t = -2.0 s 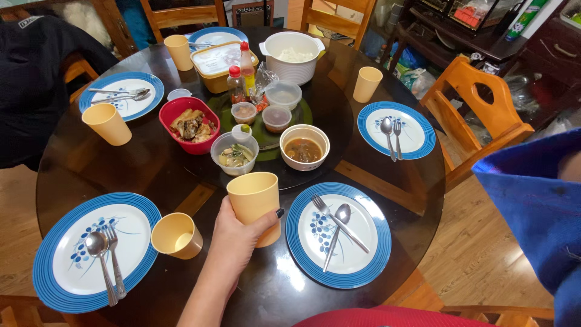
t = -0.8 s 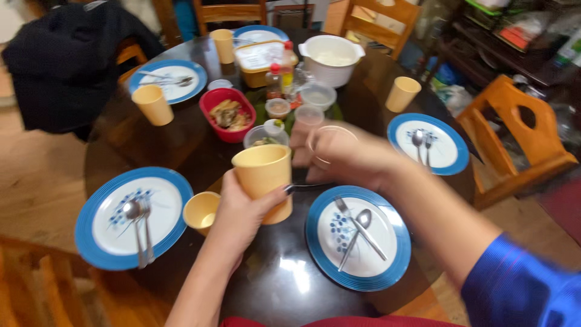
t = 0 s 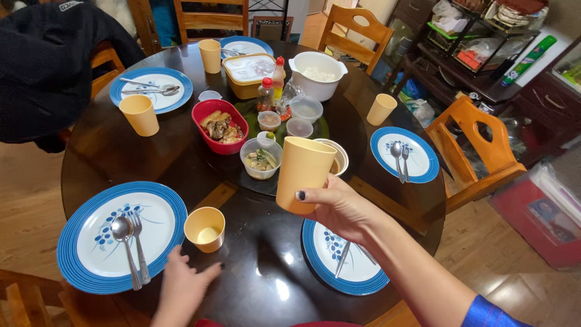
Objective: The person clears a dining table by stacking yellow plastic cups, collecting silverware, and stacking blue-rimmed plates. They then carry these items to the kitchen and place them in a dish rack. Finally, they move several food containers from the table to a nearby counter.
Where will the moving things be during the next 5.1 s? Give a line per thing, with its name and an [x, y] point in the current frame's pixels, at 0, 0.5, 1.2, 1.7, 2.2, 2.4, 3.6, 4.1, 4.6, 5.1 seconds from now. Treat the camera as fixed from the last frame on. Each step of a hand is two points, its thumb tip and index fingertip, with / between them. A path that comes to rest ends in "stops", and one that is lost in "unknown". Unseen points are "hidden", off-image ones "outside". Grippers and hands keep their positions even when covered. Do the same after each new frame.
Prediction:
yellow plastic cup: [303, 174] [298, 176] [301, 179] [300, 177] [285, 150] [292, 154] [314, 167] [319, 153] [325, 129] [317, 127]
yellow plastic cup: [205, 229] [209, 223] [194, 170] [194, 170] [250, 44] [284, 77] [320, 117] [349, 91] [383, 46] [374, 34]
yellow plastic cup: [381, 109] [381, 109] [381, 109] [381, 109] [381, 109] [381, 109] [381, 109] [381, 109] [381, 109] [400, 81]
left hand: [219, 265]/[174, 247] [221, 239]/[190, 234] [222, 199]/[176, 191] [202, 177]/[188, 187] [264, 83]/[258, 67] [292, 113]/[281, 92] [329, 165]/[311, 138] [334, 148]/[321, 135] [336, 122]/[324, 117] [329, 120]/[313, 116]
right hand: [298, 195]/[289, 171] [295, 198]/[287, 172] [297, 199]/[291, 178] [295, 193]/[291, 175] [281, 171]/[277, 149] [286, 169]/[280, 146] [313, 190]/[310, 155] [382, 166]/[382, 153] [394, 124]/[409, 121] [388, 115]/[399, 111]

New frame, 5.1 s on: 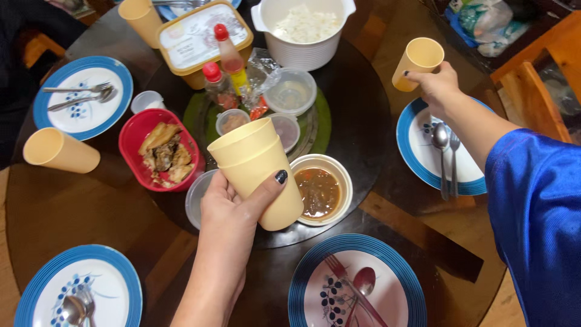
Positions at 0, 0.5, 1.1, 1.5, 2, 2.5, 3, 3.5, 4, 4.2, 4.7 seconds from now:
yellow plastic cup: [263, 184] [216, 184] hidden outside outside outside outside hidden hidden hidden hidden
yellow plastic cup: [243, 144] [179, 141] [64, 231] outside outside outside outside hidden hidden hidden hidden
yellow plastic cup: [417, 64] [389, 55] outside outside outside outside outside outside hidden hidden outside
left hand: [279, 176]/[261, 154] [231, 178]/[215, 153] unknown
right hand: [406, 75]/[425, 63] [390, 45]/[407, 32] outside/[183, 285] outside outside outside outside unknown

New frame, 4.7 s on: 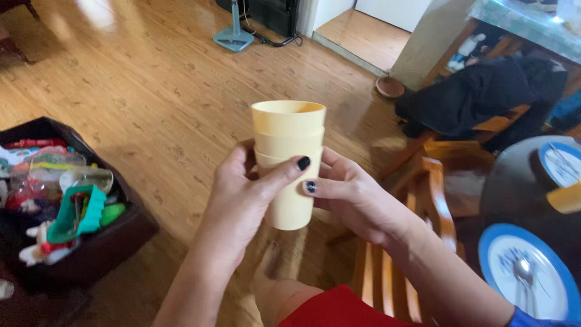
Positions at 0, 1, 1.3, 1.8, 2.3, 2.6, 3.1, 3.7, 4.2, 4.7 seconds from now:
yellow plastic cup: [289, 145] [450, 43] [532, 60] outside outside outside outside outside outside outside
yellow plastic cup: [289, 119] [465, 36] [554, 56] outside outside outside outside outside outside outside
yellow plastic cup: [290, 193] [428, 54] [506, 65] outside outside outside outside outside outside outside
yellow plastic cup: [566, 199] [566, 199] [566, 199] [566, 199] outside outside outside outside outside outside
left hand: [301, 163]/[280, 142] [447, 50]/[449, 46] [516, 59]/[531, 64] outside outside outside outside outside outside outside
right hand: [309, 183]/[291, 152] [458, 34]/[453, 46] [541, 53]/[540, 63] outside outside outside outside outside outside outside

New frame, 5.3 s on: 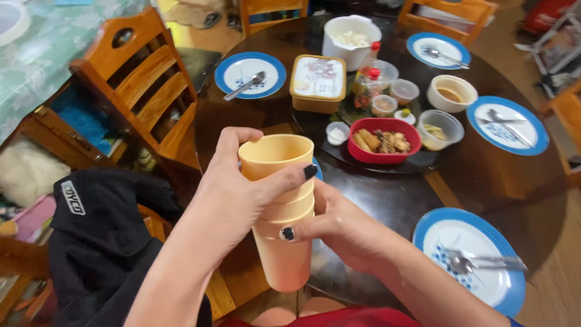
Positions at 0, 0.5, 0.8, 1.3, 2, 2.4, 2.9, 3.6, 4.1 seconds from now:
yellow plastic cup: [283, 223] outside outside hidden hidden hidden hidden hidden hidden
yellow plastic cup: [283, 209] outside hidden hidden hidden hidden hidden hidden hidden
yellow plastic cup: [285, 259] outside outside hidden hidden hidden hidden hidden hidden
yellow plastic cup: [282, 193] [524, 305] hidden hidden hidden hidden hidden hidden hidden
yellow plastic cup: [277, 162] outside hidden hidden hidden hidden hidden hidden hidden
left hand: [299, 170]/[261, 138] outside/[422, 266] unknown
right hand: [295, 233]/[274, 186] outside/[471, 300] unknown

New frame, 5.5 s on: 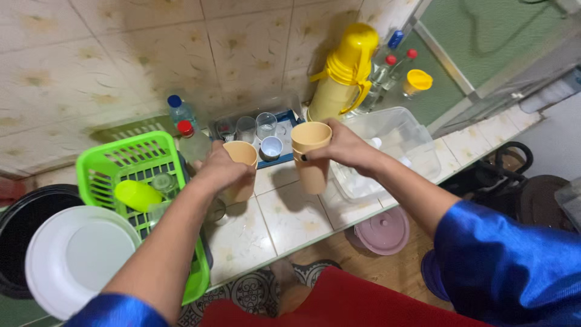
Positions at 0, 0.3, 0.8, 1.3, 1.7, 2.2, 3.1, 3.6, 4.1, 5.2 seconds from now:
yellow plastic cup: [240, 155] [253, 131] [238, 114] [182, 130] [182, 130] hidden hidden hidden hidden hidden
yellow plastic cup: [312, 173] [306, 128] [284, 111] [235, 128] [149, 160] hidden hidden hidden hidden hidden
yellow plastic cup: [240, 183] [253, 151] [222, 147] [186, 142] [186, 142] hidden hidden hidden hidden hidden
yellow plastic cup: [311, 151] [305, 113] [284, 102] [235, 120] [148, 152] hidden hidden hidden hidden hidden
yellow plastic cup: [311, 136] [306, 102] [286, 94] [236, 111] [145, 143] hidden hidden hidden hidden hidden
left hand: [254, 172]/[224, 147] [266, 148]/[237, 122] [251, 131]/[221, 106] [216, 168]/[188, 159] outside unknown
right hand: [310, 157]/[313, 131] [304, 122]/[313, 89] [289, 115]/[292, 82] [228, 141]/[219, 109] outside unknown

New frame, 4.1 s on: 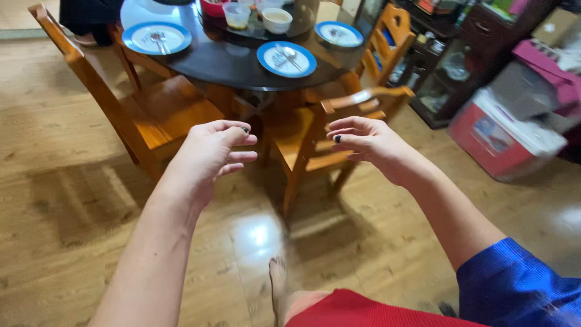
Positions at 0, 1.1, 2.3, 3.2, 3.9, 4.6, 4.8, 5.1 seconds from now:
metal spoon and fork: [288, 58] [299, 66] [295, 18] [269, 15] [248, 2] [199, 7] [164, 12] [136, 14]
metal spoon and fork: [338, 35] [338, 35] [338, 35] [346, 42] outside outside [166, 3] [133, 5]
left hand: [242, 133]/[249, 129] [252, 33]/[256, 40] [297, 9]/[300, 15] [271, 3]/[276, 4] outside outside outside/[175, 1] [137, 1]/[144, 4]
right hand: [339, 138]/[331, 129] [298, 61]/[310, 63] [295, 12]/[295, 16] [344, 47]/[351, 51] outside outside/[213, 7] [196, 2]/[197, 14] [188, 35]/[194, 42]

